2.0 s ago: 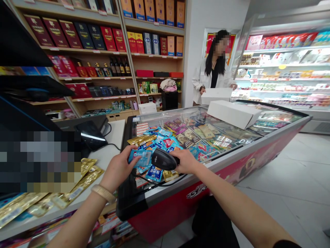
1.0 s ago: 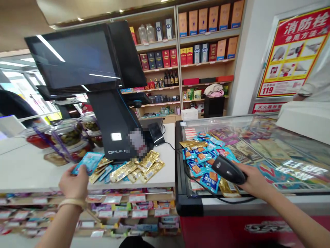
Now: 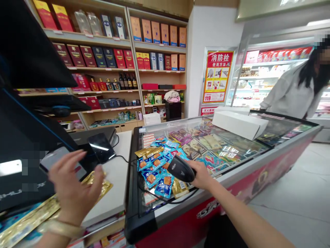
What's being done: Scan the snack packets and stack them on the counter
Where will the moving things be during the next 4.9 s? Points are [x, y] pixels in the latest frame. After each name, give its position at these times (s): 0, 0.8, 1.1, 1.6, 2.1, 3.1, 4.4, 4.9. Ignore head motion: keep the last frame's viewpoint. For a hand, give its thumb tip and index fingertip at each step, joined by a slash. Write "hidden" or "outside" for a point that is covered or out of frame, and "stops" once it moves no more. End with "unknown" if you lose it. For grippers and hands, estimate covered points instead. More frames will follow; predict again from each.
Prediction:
black barcode scanner: [181, 169] [180, 173] [180, 172] [179, 172] [178, 172] [174, 172] [181, 173] [178, 172]
blue snack packet: hidden hidden [150, 163] [147, 161] [148, 161] [150, 160] outside [8, 222]
left hand: [113, 163]/[103, 150] [147, 166]/[148, 168] [145, 161]/[146, 162] [139, 162]/[139, 161] unknown

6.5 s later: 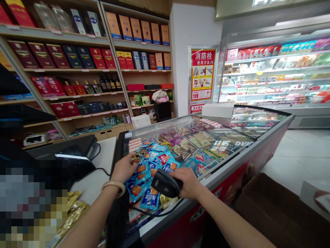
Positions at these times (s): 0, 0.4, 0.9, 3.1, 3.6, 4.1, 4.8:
gold snack packet: [136, 158] [119, 169] [123, 174] outside hidden hidden hidden
left hand: [134, 163]/[136, 158] [117, 167]/[126, 164] [125, 176]/[126, 174] outside unknown

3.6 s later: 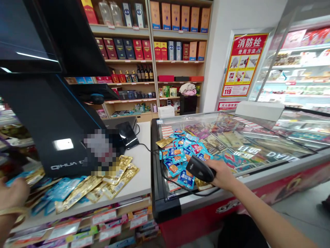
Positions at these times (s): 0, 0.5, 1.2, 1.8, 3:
blue snack packet: hidden hidden [174, 156] [170, 150] [171, 161]
right hand: [206, 174]/[199, 167] [211, 173]/[204, 165] [213, 174]/[207, 166] [211, 174]/[204, 166] [207, 176]/[201, 168]

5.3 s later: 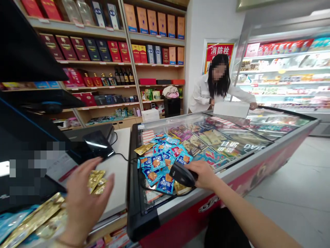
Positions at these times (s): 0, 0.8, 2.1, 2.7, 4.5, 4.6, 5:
black barcode scanner: [183, 174] [185, 176] [171, 151] [168, 153] [177, 159] stops
blue snack packet: hidden [156, 160] [141, 153] [143, 152] hidden hidden hidden
left hand: [113, 174]/[101, 159] [155, 157]/[156, 158] [145, 154]/[141, 156] [146, 154]/[142, 153] unknown
right hand: [189, 176]/[183, 170] [191, 177]/[185, 169] [179, 158]/[172, 149] [173, 159]/[171, 155] [178, 161]/[176, 156] stops

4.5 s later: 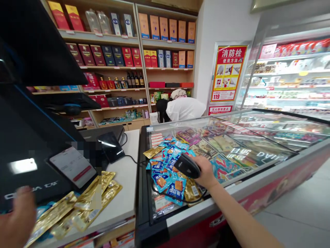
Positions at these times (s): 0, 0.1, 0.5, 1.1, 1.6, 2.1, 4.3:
black barcode scanner: [187, 165] [187, 166] [186, 164] [182, 156] [183, 159] [181, 158] [186, 158]
blue snack packet: hidden hidden hidden [159, 162] [155, 150] [159, 151] hidden
right hand: [189, 168]/[187, 162] [189, 168]/[187, 162] [190, 167]/[186, 160] [186, 161]/[183, 155] [186, 163]/[183, 156] [186, 163]/[183, 157] [190, 161]/[187, 156]

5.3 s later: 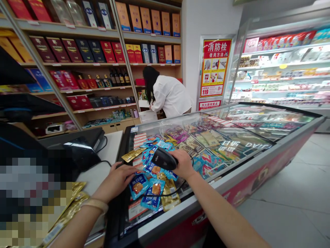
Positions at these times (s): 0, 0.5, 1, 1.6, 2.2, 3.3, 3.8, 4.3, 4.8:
blue snack packet: [142, 171] [136, 156] [138, 161] [137, 162] [81, 191] hidden hidden hidden hidden
blue snack packet: [138, 186] [138, 186] [138, 186] [138, 186] [138, 186] [138, 186] [138, 186] [144, 180] [126, 160]
left hand: [134, 175]/[140, 173] [130, 157]/[131, 156] [137, 161]/[127, 157] [135, 161]/[129, 159] [75, 195]/[55, 200] unknown

